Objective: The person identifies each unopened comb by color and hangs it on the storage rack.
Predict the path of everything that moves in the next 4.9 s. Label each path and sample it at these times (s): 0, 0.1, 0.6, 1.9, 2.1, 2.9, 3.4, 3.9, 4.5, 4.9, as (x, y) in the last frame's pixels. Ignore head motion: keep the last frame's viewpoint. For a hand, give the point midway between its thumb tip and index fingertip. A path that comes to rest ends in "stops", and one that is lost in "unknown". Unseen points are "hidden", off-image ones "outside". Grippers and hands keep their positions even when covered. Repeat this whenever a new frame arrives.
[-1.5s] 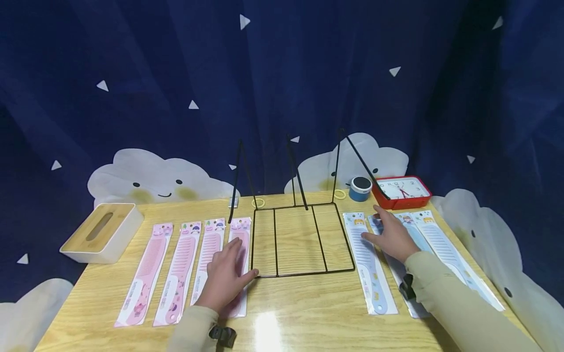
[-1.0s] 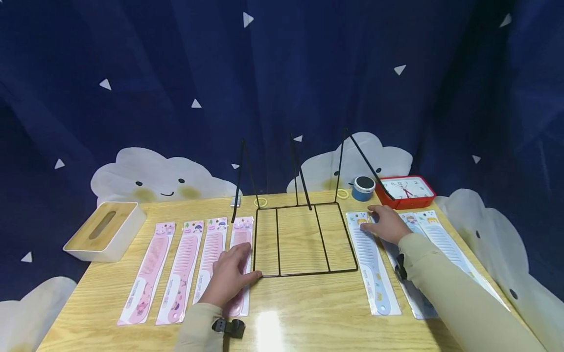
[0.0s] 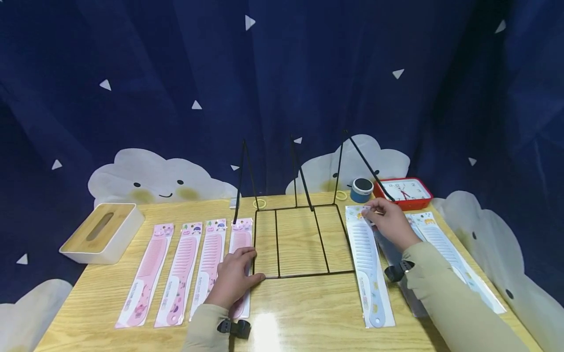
packaged pale blue comb: (368, 264) (366, 264) (340, 272) (310, 246) (306, 237) (295, 195) (296, 184) (291, 180) stops
right hand: (366, 210) (365, 209) (349, 219) (319, 200) (315, 190) (303, 151) (302, 143) (312, 151) (347, 175) (373, 193)

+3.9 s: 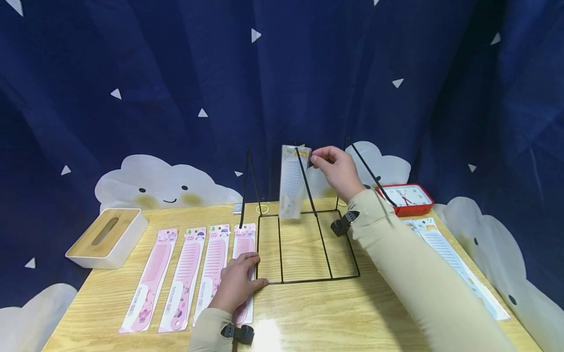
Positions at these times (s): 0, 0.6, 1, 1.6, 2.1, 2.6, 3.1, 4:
packaged blue comb: (405, 269) (405, 269) (405, 269) (405, 269) (405, 269) (400, 265) (384, 265) (329, 279)
right hand: (314, 156) (348, 181) (375, 198) (387, 222) (391, 223) (389, 210) (374, 204) (336, 219)

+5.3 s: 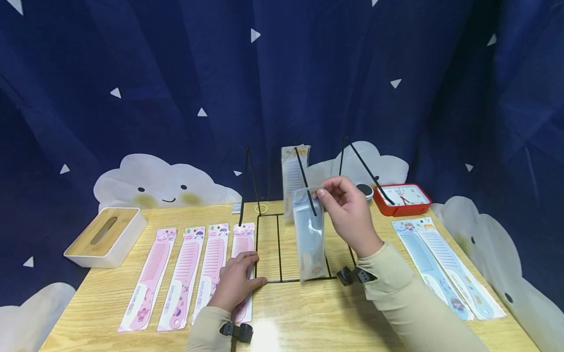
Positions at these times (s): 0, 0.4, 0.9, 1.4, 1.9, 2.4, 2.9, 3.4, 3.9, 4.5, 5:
packaged blue comb: (309, 237) (306, 222) (299, 206) (297, 195) stops
packaged blue comb: (430, 268) (430, 268) (430, 268) (430, 268) (430, 268) (430, 268) (430, 268) (430, 268) (425, 272) (412, 269) (384, 266)
right hand: (322, 190) (318, 178) (313, 165) (312, 158) (325, 167) (356, 187) (392, 204) (408, 225) (402, 234) (387, 222) (366, 217)

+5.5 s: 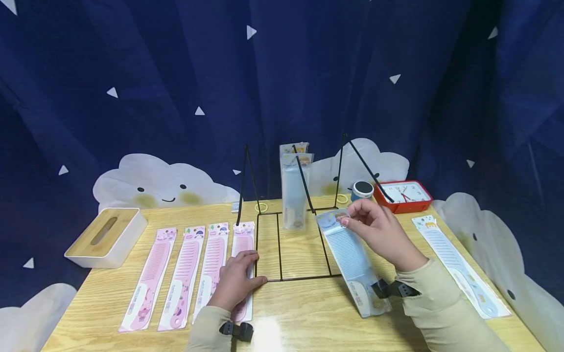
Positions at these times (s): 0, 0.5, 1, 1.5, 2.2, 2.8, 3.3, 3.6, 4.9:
packaged blue comb: (352, 264) (331, 269) (323, 263) (314, 244) (304, 214) (300, 209) (296, 205) stops
right hand: (346, 219) (335, 225) (329, 217) (322, 203) (314, 179) (313, 177) (337, 185) (359, 191) (433, 222)

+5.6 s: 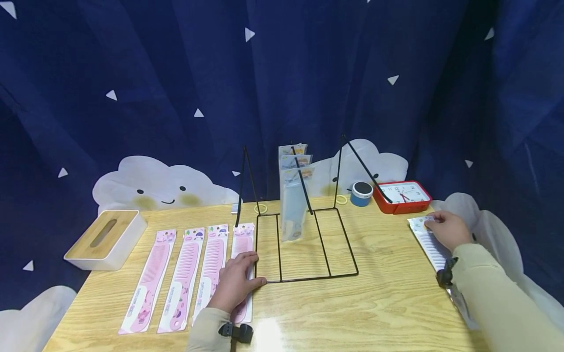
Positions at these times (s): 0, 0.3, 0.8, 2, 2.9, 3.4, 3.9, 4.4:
packaged pale blue comb: (450, 269) (438, 267) (416, 264) (336, 275) (311, 251) (307, 234) (303, 222) (303, 222)
right hand: (430, 221) (420, 215) (399, 206) (334, 218) (316, 201) (312, 188) (315, 192) (330, 222)

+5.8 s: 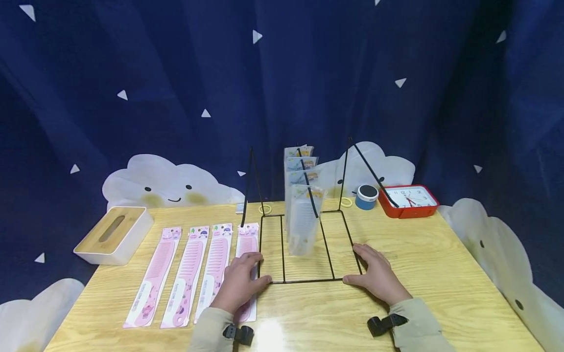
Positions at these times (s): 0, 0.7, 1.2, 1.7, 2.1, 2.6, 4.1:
packaged pink comb: (245, 271) (245, 271) (247, 274) (246, 282) (245, 290) (246, 301) (254, 271)
left hand: (269, 265) (247, 229) (248, 234) (245, 231) (241, 230) (240, 236) (240, 221)

